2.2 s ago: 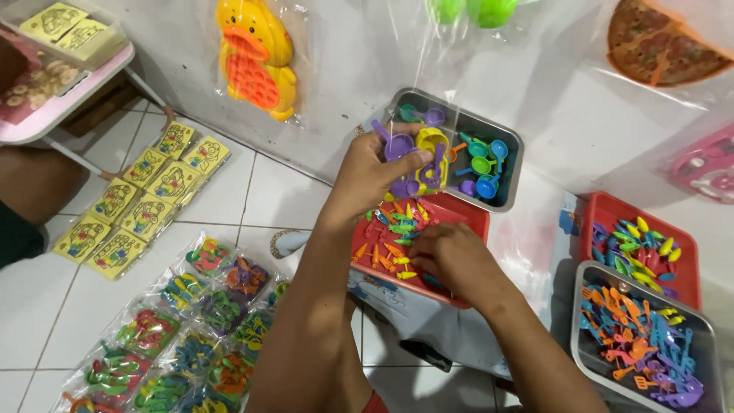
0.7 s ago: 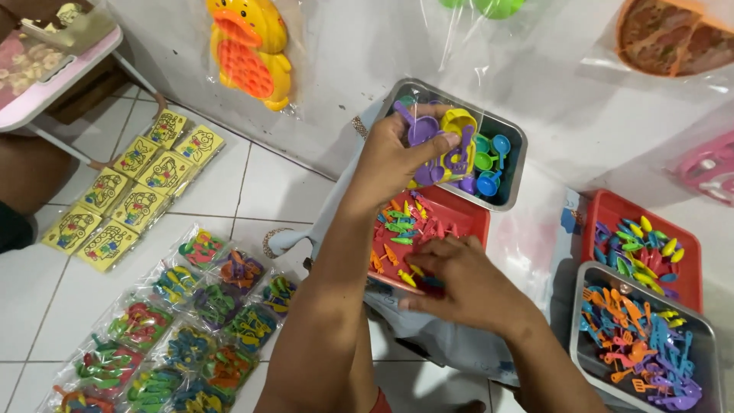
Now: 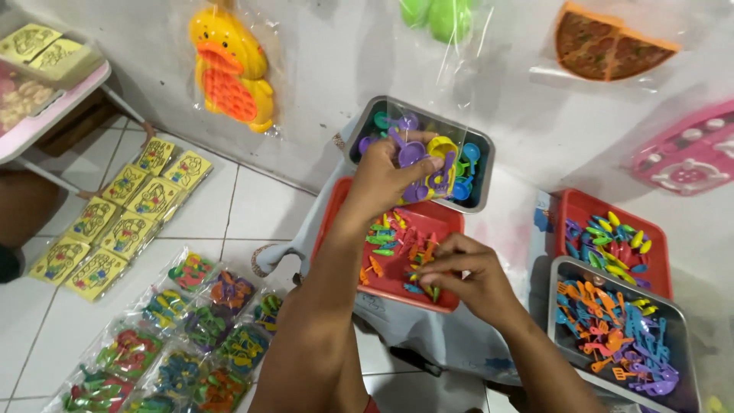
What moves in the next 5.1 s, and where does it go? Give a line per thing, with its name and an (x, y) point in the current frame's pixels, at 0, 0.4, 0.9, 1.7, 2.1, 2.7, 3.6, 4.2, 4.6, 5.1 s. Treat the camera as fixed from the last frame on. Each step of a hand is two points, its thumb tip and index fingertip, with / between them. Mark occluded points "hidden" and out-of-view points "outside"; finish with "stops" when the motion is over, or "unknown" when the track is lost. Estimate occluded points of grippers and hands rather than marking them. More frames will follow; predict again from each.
clear plastic bag of purple and yellow toy kitchenware: (424, 163) (494, 200) (554, 272) (561, 290) (565, 289) (567, 279) (545, 288) (542, 283) (540, 287) (545, 281)
pair of small yellow toy corn pieces: (420, 279) (647, 190) outside outside outside (642, 246) (599, 233) (603, 236) (594, 237) (590, 238)
left hand: (437, 169)/(433, 140) (502, 203)/(503, 180) (557, 287)/(565, 264) (561, 312)/(566, 292) (578, 307)/(581, 289) (579, 269)/(584, 269) (565, 271)/(572, 267) (556, 269)/(555, 269) (553, 271)/(554, 273) (560, 275)/(554, 272)
right hand: (421, 283)/(419, 272) (650, 209)/(646, 198) outside (733, 277)/outside (682, 268)/(683, 244) (676, 246)/(688, 188) (618, 216)/(615, 204) (584, 229)/(583, 222) (587, 224)/(581, 218) (573, 233)/(571, 218)

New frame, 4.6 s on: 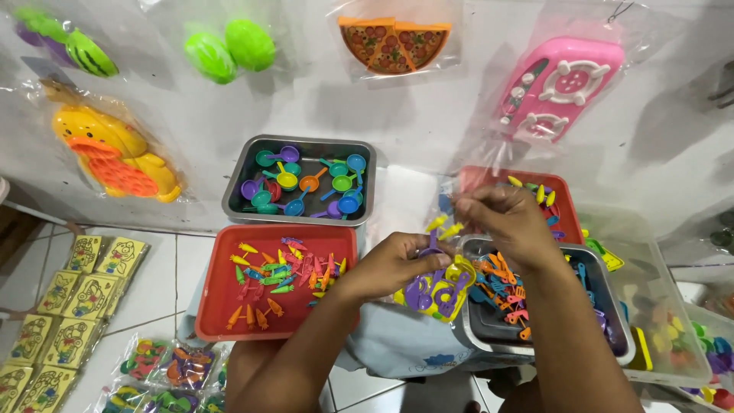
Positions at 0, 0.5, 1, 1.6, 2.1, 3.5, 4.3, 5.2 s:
clear plastic bag of purple and yellow toy kitchenware: (437, 280) (440, 273) (433, 269) (433, 269) (423, 245) (396, 225) (401, 227) (438, 253)
pair of small yellow toy corn pieces: (445, 227) (440, 229) (427, 229) (430, 250) (417, 231) (379, 210) (385, 212) (426, 248)
pair of small purple toy eggplants: hidden hidden hidden hidden hidden (495, 199) (482, 198) (608, 163)
left hand: (442, 262)/(450, 261) (443, 266)/(446, 262) (437, 258)/(438, 257) (438, 269)/(440, 253) (433, 247)/(434, 236) (406, 221)/(399, 200) (410, 224)/(407, 206) (442, 264)/(444, 245)
right hand: (462, 207)/(458, 201) (456, 218)/(454, 203) (443, 231)/(444, 215) (448, 230)/(450, 214) (451, 222)/(451, 211) (575, 201)/(574, 196) (476, 209)/(478, 198) (582, 179)/(583, 173)

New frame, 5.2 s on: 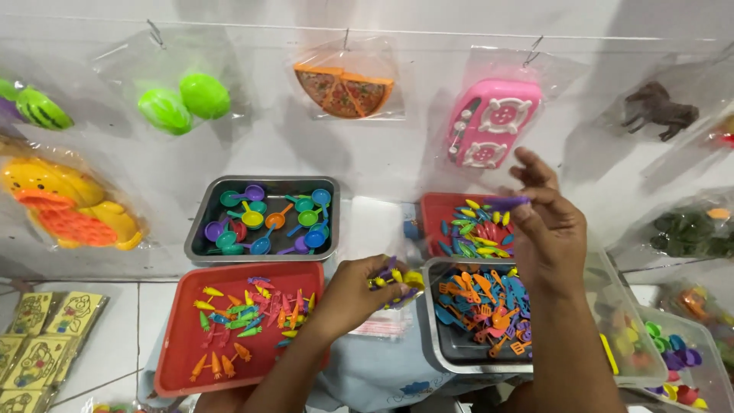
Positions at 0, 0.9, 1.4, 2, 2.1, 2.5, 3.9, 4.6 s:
clear plastic bag of purple and yellow toy kitchenware: (399, 282) (402, 283) (404, 284) (406, 282) (411, 276) (401, 280) (382, 272) (384, 276)
pair of small purple toy eggplants: (507, 203) (457, 227) (488, 197) (455, 219) (433, 228) (434, 239) (395, 238) (401, 251)
left hand: (403, 292)/(404, 273) (405, 295)/(406, 280) (407, 301)/(405, 285) (404, 294)/(402, 280) (407, 287)/(407, 280) (401, 276)/(408, 271) (387, 252)/(392, 244) (390, 254)/(393, 244)
right hand: (511, 207)/(512, 201) (471, 231)/(470, 220) (494, 201)/(496, 197) (466, 223)/(466, 216) (449, 232)/(450, 224) (446, 242)/(444, 232) (417, 232)/(416, 225) (414, 234)/(413, 227)

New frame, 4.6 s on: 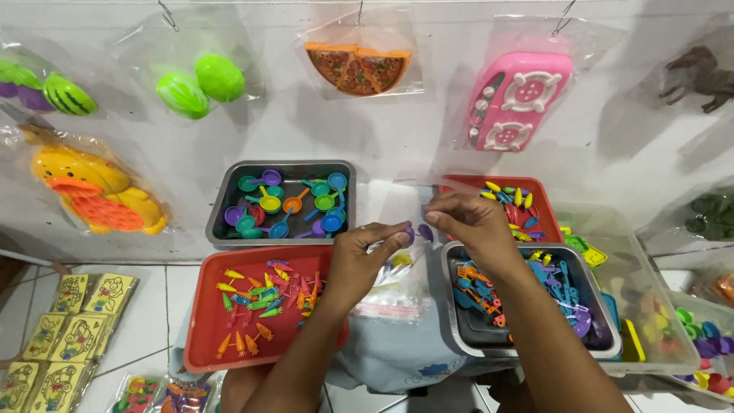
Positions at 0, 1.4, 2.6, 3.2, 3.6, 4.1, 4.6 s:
pair of small purple toy eggplants: (417, 233) (422, 224) (421, 230) (419, 231) (417, 240) (420, 237) (401, 218)
left hand: (406, 237)/(409, 226) (419, 268)/(416, 250) (419, 262)/(413, 250) (420, 264)/(414, 248) (426, 269)/(419, 246) (421, 270)/(417, 248) (397, 227)/(401, 214)
right hand: (430, 217)/(430, 210) (436, 225)/(436, 213) (434, 229)/(429, 220) (440, 214)/(435, 212) (442, 213)/(441, 207) (435, 223)/(433, 218) (423, 253)/(418, 209)

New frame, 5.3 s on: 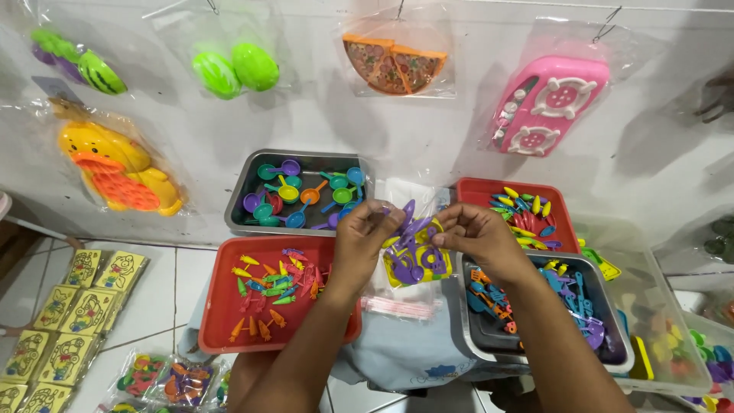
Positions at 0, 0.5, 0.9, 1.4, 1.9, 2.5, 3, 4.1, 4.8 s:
clear plastic bag of purple and yellow toy kitchenware: (416, 251) (412, 250) (409, 247) (409, 245) (409, 242) (412, 238) (415, 229) (423, 224) (429, 217)
pair of small yellow toy corn pieces: (392, 243) (394, 247) (392, 247) hidden hidden hidden hidden (403, 227) (410, 219)
pair of small purple toy eggplants: (412, 221) (419, 226) (419, 229) (420, 235) (418, 243) (421, 235) (425, 228) (429, 204) (438, 196)
left hand: (403, 215)/(399, 212) (413, 224)/(406, 214) (411, 223)/(403, 206) (412, 224)/(407, 213) (412, 224)/(412, 213) (395, 214)/(395, 204) (399, 213)/(394, 206) (426, 247)/(416, 223) (424, 253)/(422, 237)
right hand: (434, 242)/(434, 222) (436, 244)/(435, 223) (432, 251)/(432, 225) (432, 251)/(428, 224) (436, 231)/(429, 217) (452, 218)/(451, 208) (450, 215)/(456, 205) (435, 241)/(441, 207) (441, 231)/(441, 201)

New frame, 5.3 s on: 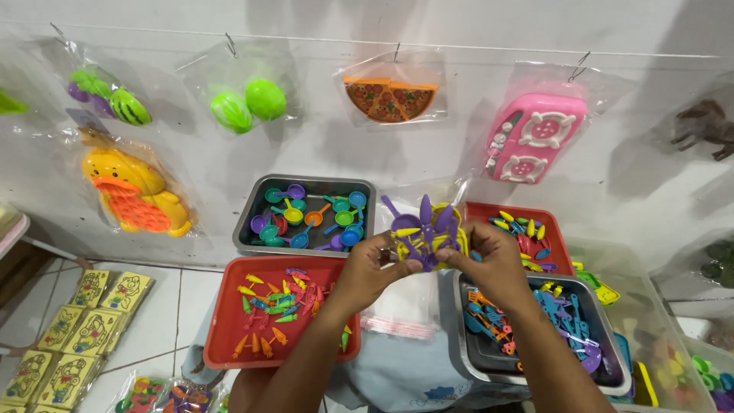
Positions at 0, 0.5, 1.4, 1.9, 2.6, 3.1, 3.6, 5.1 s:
clear plastic bag of purple and yellow toy kitchenware: (427, 234) (420, 234) (433, 246) (423, 252) (411, 255) (415, 254) (416, 246) outside
pair of small yellow toy corn pieces: (406, 239) (395, 236) (411, 255) (404, 255) (407, 255) (410, 258) (389, 247) hidden
pair of small purple toy eggplants: (435, 216) (424, 216) (441, 238) (430, 238) hidden hidden (419, 229) hidden
left hand: (421, 267)/(416, 251) (414, 265)/(403, 249) (422, 282)/(417, 264) (418, 262)/(420, 225) (424, 255)/(427, 240) (430, 260)/(435, 244) (410, 240)/(416, 212) outside
right hand: (435, 257)/(449, 250) (443, 290)/(454, 205) (435, 276)/(449, 222) (422, 272)/(431, 235) (390, 308)/(410, 218) (393, 312)/(414, 221) (447, 252)/(460, 218) unknown

